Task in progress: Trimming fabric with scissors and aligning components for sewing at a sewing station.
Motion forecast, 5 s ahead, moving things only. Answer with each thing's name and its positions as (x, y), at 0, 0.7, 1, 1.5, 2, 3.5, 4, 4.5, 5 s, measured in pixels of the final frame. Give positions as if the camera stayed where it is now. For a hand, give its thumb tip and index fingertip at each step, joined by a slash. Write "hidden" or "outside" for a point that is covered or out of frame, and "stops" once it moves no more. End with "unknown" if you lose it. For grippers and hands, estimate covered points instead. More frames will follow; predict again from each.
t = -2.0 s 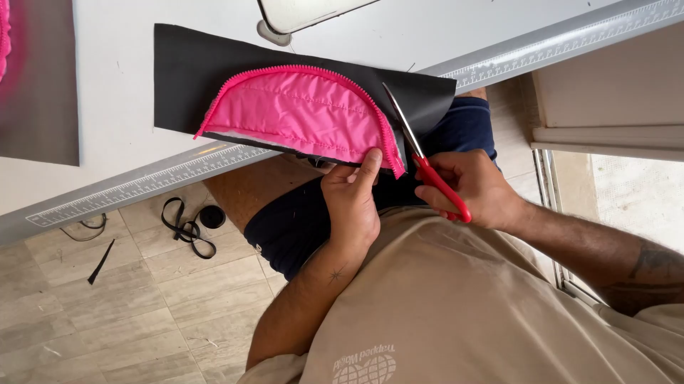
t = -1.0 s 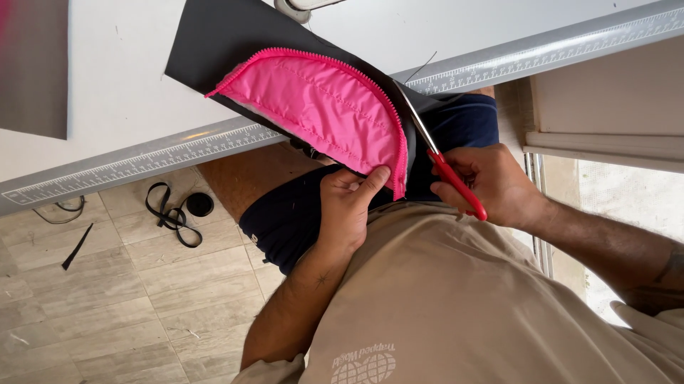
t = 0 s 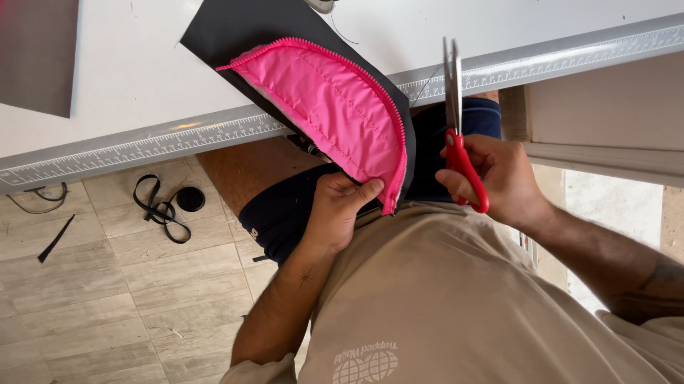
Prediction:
red-handled scissors: (455, 141) (422, 118) (425, 124) (436, 174) (424, 165) (411, 163) (401, 149) (397, 149) (408, 152)
pink quilted panel with zipper: (333, 110) (331, 112) (332, 113) (326, 110) (330, 115) (327, 142) (326, 145) (324, 148) (331, 152)
black and silver lining fabric: (262, 27) (264, 25) (268, 25) (264, 21) (274, 26) (298, 49) (299, 52) (299, 56) (311, 61)
left hand: (381, 187)/(377, 180) (353, 163)/(355, 155) (354, 131)/(343, 132) (343, 124)/(329, 119) (351, 131)/(337, 123) (348, 162)/(339, 166) (343, 167)/(336, 172) (340, 173)/(335, 176) (339, 180)/(334, 187)
right hand: (442, 180)/(444, 159) (391, 159)/(404, 140) (389, 165)/(405, 144) (420, 212)/(427, 202) (410, 200)/(412, 194) (407, 197)/(413, 198) (403, 178)/(406, 175) (401, 180)/(403, 176) (414, 179)/(412, 171)

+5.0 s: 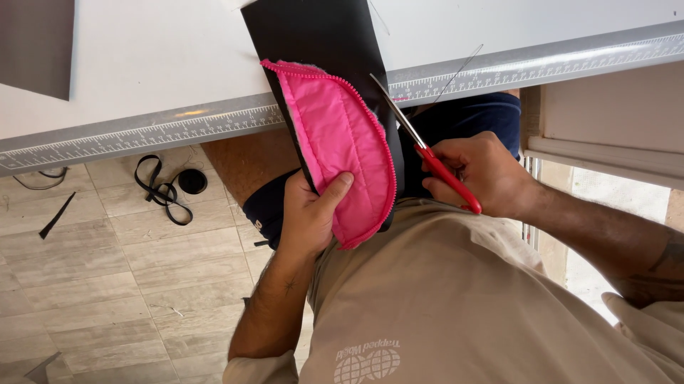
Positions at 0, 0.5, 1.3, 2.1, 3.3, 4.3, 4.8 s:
red-handled scissors: (426, 154) (432, 151) (434, 143) (412, 118) outside stops
pink quilted panel with zipper: (342, 147) (364, 159) (362, 167) (350, 181) (198, 91) outside outside
black and silver lining fabric: (326, 48) (365, 56) (378, 81) (365, 104) (293, 85) outside (374, 199)
black fabric offcut: hidden hidden hidden (379, 57) (353, 51) hidden hidden
left hand: (350, 177)/(344, 184) (360, 191)/(356, 198) (349, 202)/(349, 209) (332, 213)/(335, 222) (219, 127)/(190, 169) outside (360, 228)/(377, 186)
right hand: (428, 179)/(426, 170) (439, 185)/(435, 171) (440, 174)/(436, 155) (427, 150)/(421, 126) (384, 120)/(390, 46) outside outside/(305, 72)

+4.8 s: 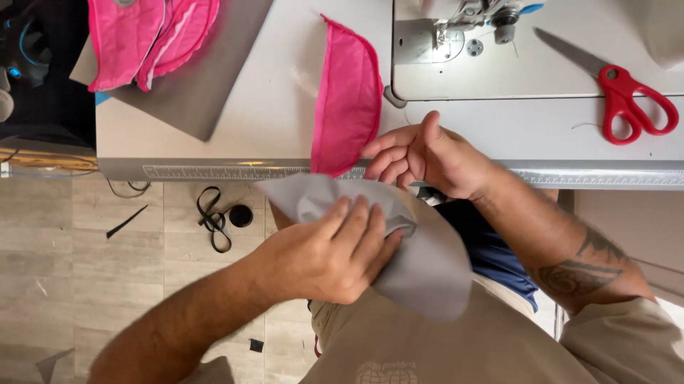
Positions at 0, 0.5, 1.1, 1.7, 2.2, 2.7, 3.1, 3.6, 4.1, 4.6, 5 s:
pink quilted panel with zipper: (348, 99) (348, 99) (387, 120) (385, 83) (425, 51) (444, 53) (445, 52) (443, 55) (444, 54) (443, 49) (445, 38)
black and silver lining fabric: (395, 240) (395, 204) (448, 180) (374, 139) (371, 141) (391, 137) (389, 135) (387, 133) (393, 132) (397, 127) (398, 123)
left hand: (383, 256)/(399, 232) (381, 221)/(412, 207) (370, 115)/(389, 86) (366, 128)/(392, 75) (382, 94)/(379, 68) (408, 84)/(406, 77) (409, 82)/(412, 71) (414, 76)/(411, 71) (415, 76)/(420, 65) (421, 70)/(438, 60) (421, 58)/(440, 56)
right hand: (431, 115)/(365, 155) (399, 153)/(393, 142) (457, 165)/(461, 159) (433, 112)/(466, 70) (434, 109)/(417, 96) (447, 108)/(443, 84) (446, 105)/(446, 89) (446, 107)/(444, 93) (450, 105)/(446, 88) (447, 106)/(447, 81) (444, 114)/(448, 71)

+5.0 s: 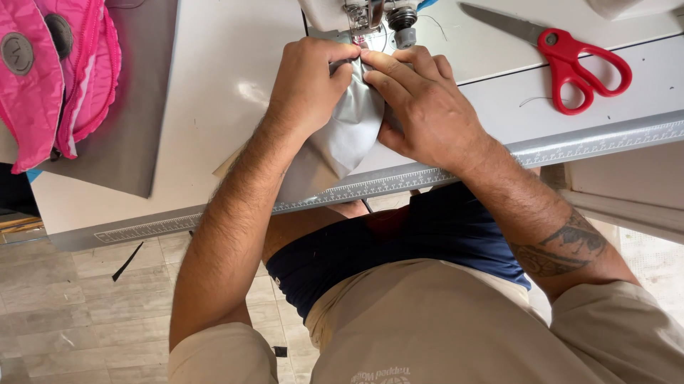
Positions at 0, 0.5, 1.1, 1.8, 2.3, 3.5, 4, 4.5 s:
pink quilted panel with zipper: (358, 42) hidden hidden (354, 39) (319, 180) (254, 183) (255, 183) (260, 189)
black and silver lining fabric: (333, 141) (337, 141) (336, 141) (342, 130) (341, 123) (286, 130) (284, 132) (282, 138)
left hand: (342, 65)/(363, 57) (342, 63)/(366, 52) (342, 61)/(358, 47) (340, 61)/(355, 44) (338, 75)/(344, 64) (368, 107)/(371, 83) (367, 109)/(373, 82) (360, 114)/(370, 82)
right hand: (379, 123)/(370, 78) (385, 126)/(369, 74) (380, 123)/(370, 71) (380, 118)/(372, 77) (383, 118)/(374, 98) unknown

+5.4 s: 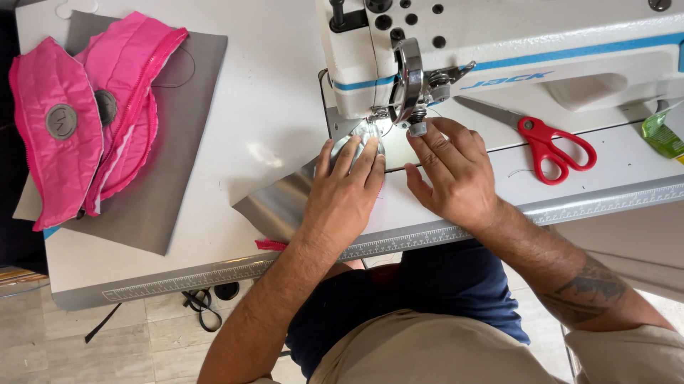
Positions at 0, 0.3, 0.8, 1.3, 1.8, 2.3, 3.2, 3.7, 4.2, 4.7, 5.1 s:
pink quilted panel with zipper: (271, 244) (270, 242) (268, 242) (267, 243) (264, 234) (363, 197) (354, 196) (352, 199) (366, 182) (368, 175) (343, 209)
black and silver lining fabric: (297, 194) (296, 194) (294, 194) (292, 196) (287, 190) (287, 187) (280, 183) (281, 182) (288, 173) (283, 175) (282, 173)
left hand: (372, 177)/(382, 158) (373, 175)/(381, 157) (372, 179)/(380, 162) (370, 182)/(379, 164) (351, 177)/(370, 149) (356, 173)/(372, 158) (350, 155)/(368, 143) (351, 163)/(368, 155) (371, 194)/(370, 167) (377, 181)/(369, 151) (372, 169)/(371, 146)
right hand: (410, 160)/(408, 133) (406, 160)/(408, 129) (408, 160)/(407, 128) (412, 160)/(411, 135) (401, 170)/(395, 163) (395, 177)/(379, 164) (396, 178)/(378, 161) (390, 189)/(375, 177) (390, 180)/(372, 160) (395, 183)/(378, 166) (385, 190)/(369, 173)

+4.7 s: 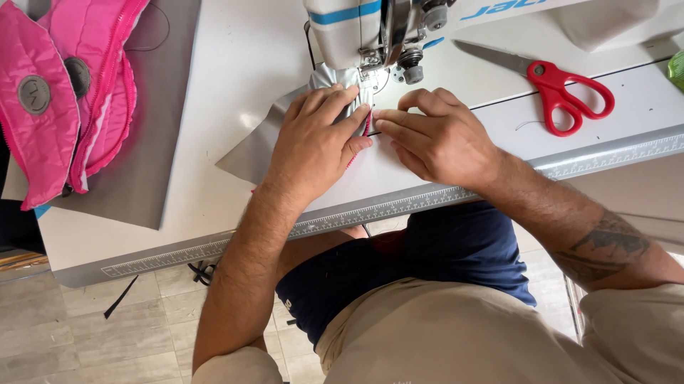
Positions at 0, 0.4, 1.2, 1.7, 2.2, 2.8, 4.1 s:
pink quilted panel with zipper: (363, 133) (338, 171) (356, 151) (363, 144) (344, 167) (351, 165) (355, 152)
black and silver lining fabric: (273, 137) (270, 134) (277, 130) (279, 135) (304, 111) (323, 126) (323, 113)
left hand: (373, 140)/(364, 108) (367, 125)/(365, 101) (355, 131)/(360, 121) (360, 128)/(365, 111) (344, 120)/(364, 109) (344, 120)/(363, 102) (342, 113)/(365, 93)

